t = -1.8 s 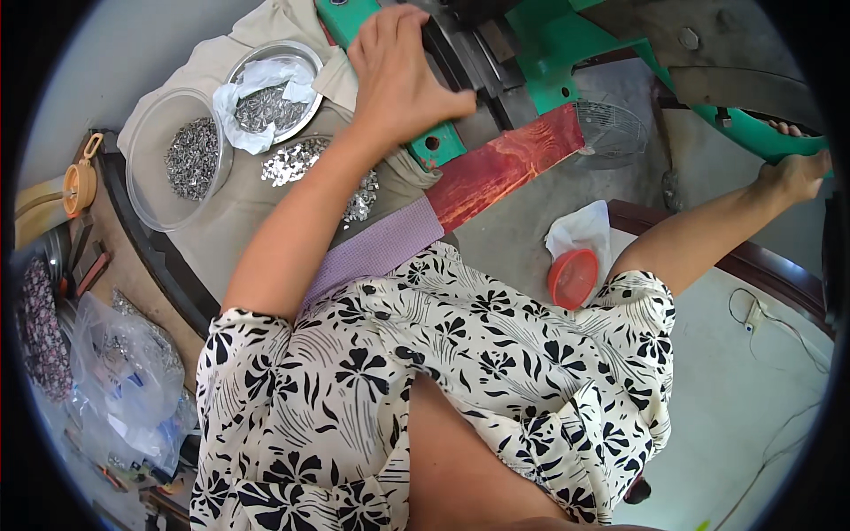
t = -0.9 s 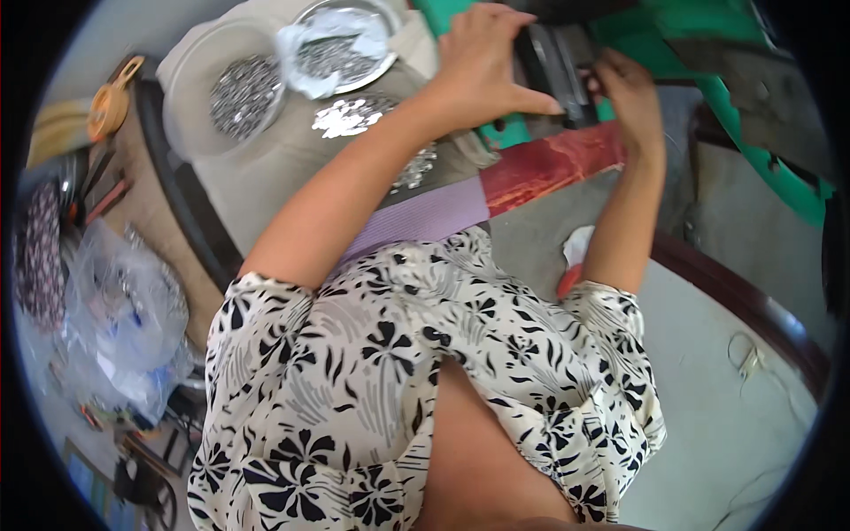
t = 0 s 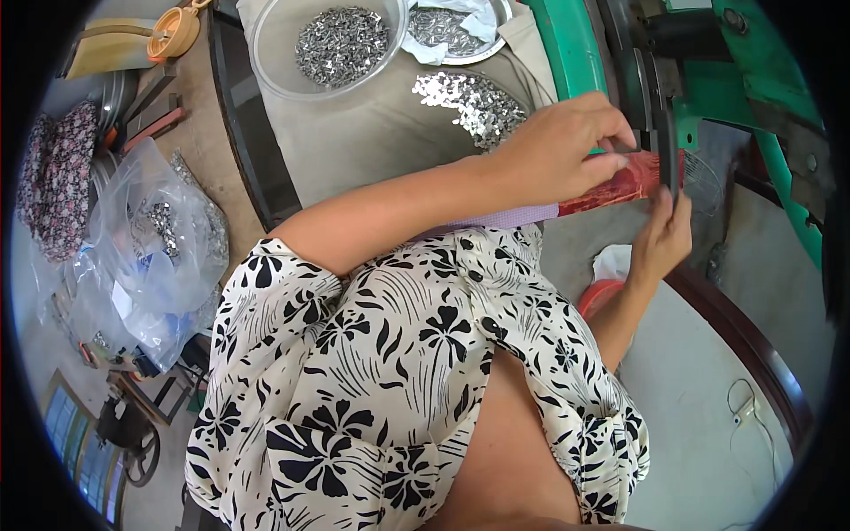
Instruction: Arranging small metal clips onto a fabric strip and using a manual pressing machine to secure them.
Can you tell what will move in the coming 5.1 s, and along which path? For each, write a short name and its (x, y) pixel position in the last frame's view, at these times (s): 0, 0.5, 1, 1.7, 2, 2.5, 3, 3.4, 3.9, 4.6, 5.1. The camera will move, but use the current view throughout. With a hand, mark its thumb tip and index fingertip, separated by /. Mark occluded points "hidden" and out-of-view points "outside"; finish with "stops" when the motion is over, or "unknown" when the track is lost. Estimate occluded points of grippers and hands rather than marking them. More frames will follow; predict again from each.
slotted dark metal jig bar: (667, 149) (512, 84) (477, 178) (452, 242) (449, 226) (447, 226) (443, 230) stops
flat dark metal cover bar: (671, 146) (528, 75) (554, 164) (561, 200) (579, 200) (560, 204) (567, 205) stops
left hand: (618, 168)/(624, 139) (495, 89)/(527, 61) (304, 34)/outside (427, 244)/(450, 232) (439, 224)/(449, 217) (429, 240)/(437, 221) (419, 181)/(439, 162) (394, 158)/(400, 147) (412, 162)/(415, 152) (399, 176)/(397, 166) (401, 236)/(402, 228)
right hand: (660, 191)/(660, 190) (578, 71)/(569, 46) (491, 47)/(495, 28) (588, 200)/(588, 192) (598, 199)/(605, 192) (541, 210)/(549, 204) (479, 181)/(477, 162) (474, 166)/(472, 156) (443, 152)/(453, 148) (439, 192)/(444, 187) (458, 212)/(457, 202)

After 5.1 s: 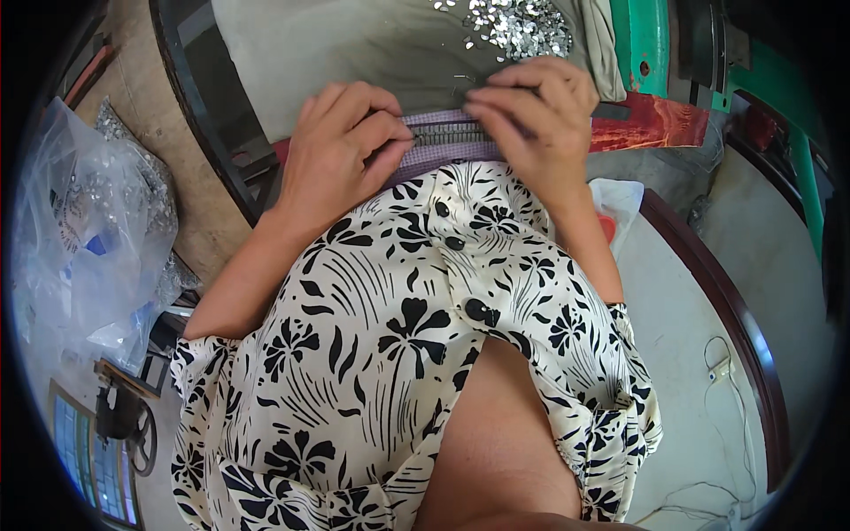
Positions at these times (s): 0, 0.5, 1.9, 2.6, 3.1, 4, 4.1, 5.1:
slotted dark metal jig bar: (445, 134) (447, 132) (464, 120) (464, 120) (441, 121) (460, 123) stops
left hand: (394, 146)/(396, 133) (403, 151)/(406, 124) (387, 64)/(380, 54) (393, 65)/(388, 53) (414, 131)/(412, 119) (404, 132)/(403, 116) (406, 123)/(407, 105) (399, 67)/(393, 55)
right hand: (474, 110)/(476, 94) (462, 98)/(465, 87) (445, 20)/(452, 14) (473, 123)/(469, 113) (486, 51)/(498, 45) (478, 97)/(480, 84) (485, 55)/(489, 41) (450, 9)/(468, 2)

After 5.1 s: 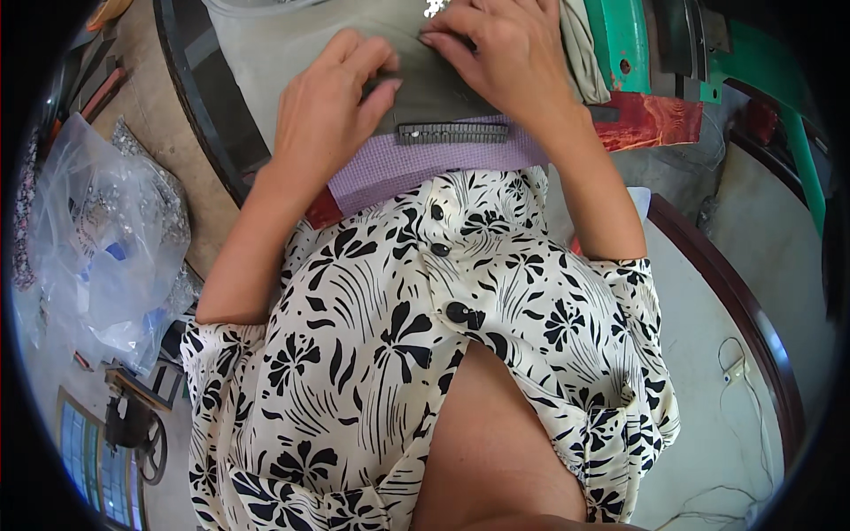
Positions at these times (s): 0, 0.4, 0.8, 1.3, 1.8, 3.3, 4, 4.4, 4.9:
slotted dark metal jig bar: (452, 133) (452, 133) (452, 133) (465, 133) (457, 134) (466, 133) (466, 133) (471, 135) (459, 138)
left hand: (388, 87)/(381, 75) (383, 90)/(378, 78) (382, 101)/(377, 94) (444, 138)/(442, 133) (411, 149)/(405, 128) (436, 146)/(432, 130) (441, 146)/(436, 130) (452, 148)/(450, 125) (434, 153)/(436, 129)
right hand: (427, 29)/(443, 20) (445, 41)/(464, 33) (454, 42)/(470, 33) (485, 134)/(486, 125) (484, 86)/(486, 73) (461, 50)/(474, 46) (492, 149)/(494, 137) (472, 55)/(483, 51) (489, 117)/(495, 106)

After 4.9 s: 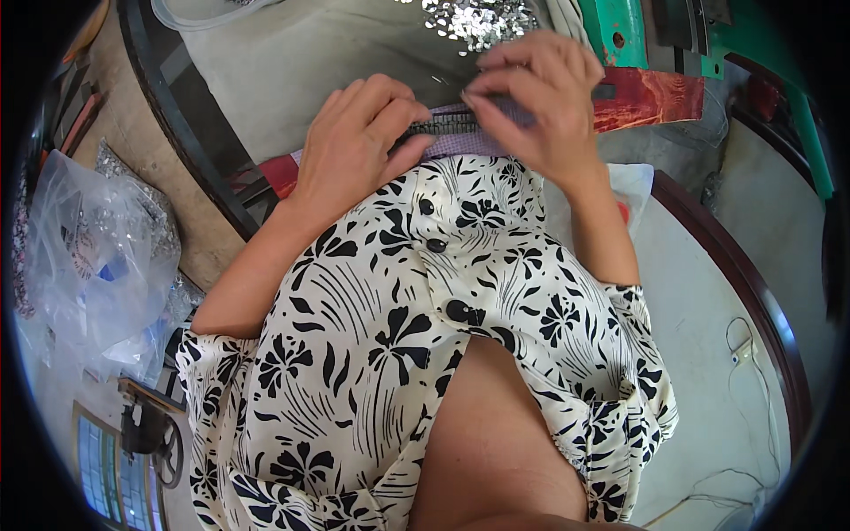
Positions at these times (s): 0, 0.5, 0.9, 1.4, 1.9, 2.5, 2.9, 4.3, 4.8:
slotted dark metal jig bar: (444, 123) (461, 121) (421, 126) (421, 126) (469, 122) (456, 122) (453, 120) (419, 127) (419, 127)
left hand: (419, 141)/(418, 116) (435, 133)/(435, 124) (428, 40)/(437, 27) (414, 44)/(406, 35) (452, 126)/(442, 120) (438, 138)/(427, 124) (437, 128)/(429, 122) (337, 119)/(338, 97) (369, 109)/(369, 99)
right hand: (475, 101)/(480, 89) (486, 105)/(487, 91) (464, 47)/(480, 38) (474, 61)/(482, 49) (484, 133)/(485, 120) (486, 137)/(480, 122) (472, 135)/(467, 121) (444, 85)/(447, 77) (450, 91)/(459, 81)

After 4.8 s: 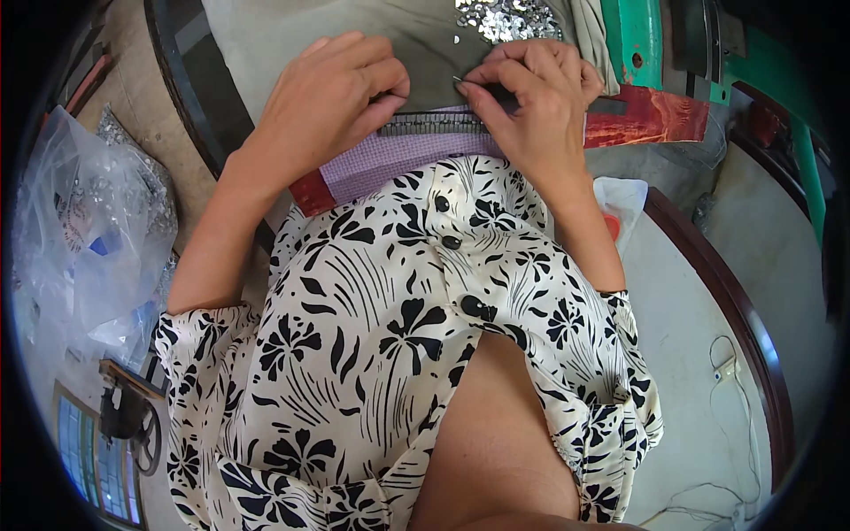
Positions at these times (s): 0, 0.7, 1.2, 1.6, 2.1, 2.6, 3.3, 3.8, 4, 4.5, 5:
slotted dark metal jig bar: (433, 123) (433, 123) (433, 123) (444, 121) (431, 119) (443, 121) (430, 120) (419, 102) (421, 103) (434, 102) (427, 98)
left hand: (385, 100)/(387, 90) outside (396, 39)/(414, 23) (394, 137)/(405, 124) (403, 130)/(405, 124) (405, 138)/(402, 116) (370, 140)/(370, 112) (359, 127)/(359, 96) (361, 126)/(360, 96) (371, 124)/(370, 92) (365, 123)/(359, 94)
right hand: (467, 90)/(477, 81) (463, 80)/(471, 69) (518, 9)/outside outside (452, 132)/(448, 122) (490, 132)/(487, 119) (484, 137)/(483, 113) (473, 117)/(475, 94) (458, 123)/(466, 93) (471, 137)/(466, 125) (457, 119)/(464, 110)

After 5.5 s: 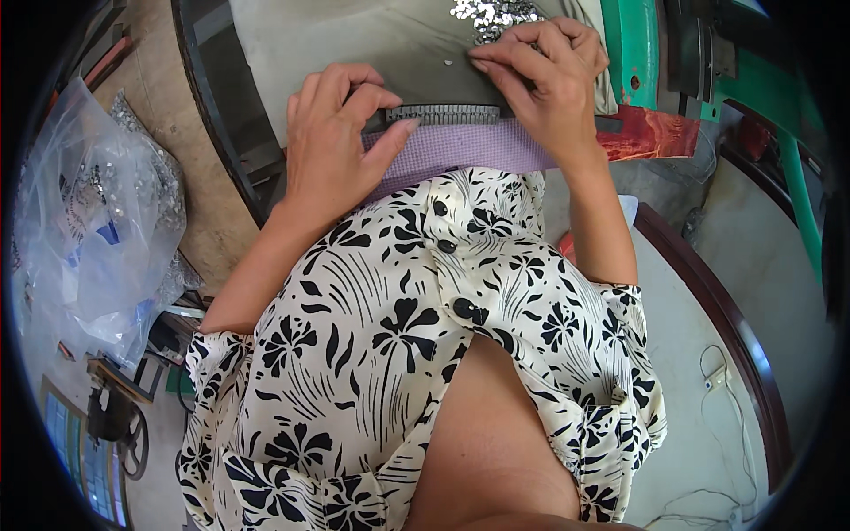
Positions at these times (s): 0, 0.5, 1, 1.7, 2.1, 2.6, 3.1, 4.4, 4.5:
slotted dark metal jig bar: (442, 114) (443, 114) (430, 115) (430, 118) (428, 119) (424, 114) (433, 115) stops
left hand: (400, 129)/(387, 104) (384, 136)/(383, 103) (381, 136)/(379, 104) (384, 137)/(384, 114) (381, 138)/(381, 116) (379, 133)/(377, 108) (388, 133)/(385, 107) (378, 132)/(374, 102) (378, 128)/(374, 95)
right hand: (478, 69)/(482, 56) (458, 53)/(460, 45) (466, 110)/(466, 106) (474, 132)/(469, 125) (468, 131)/(464, 124) (463, 120)/(463, 116) (472, 124)/(474, 118) outside outside

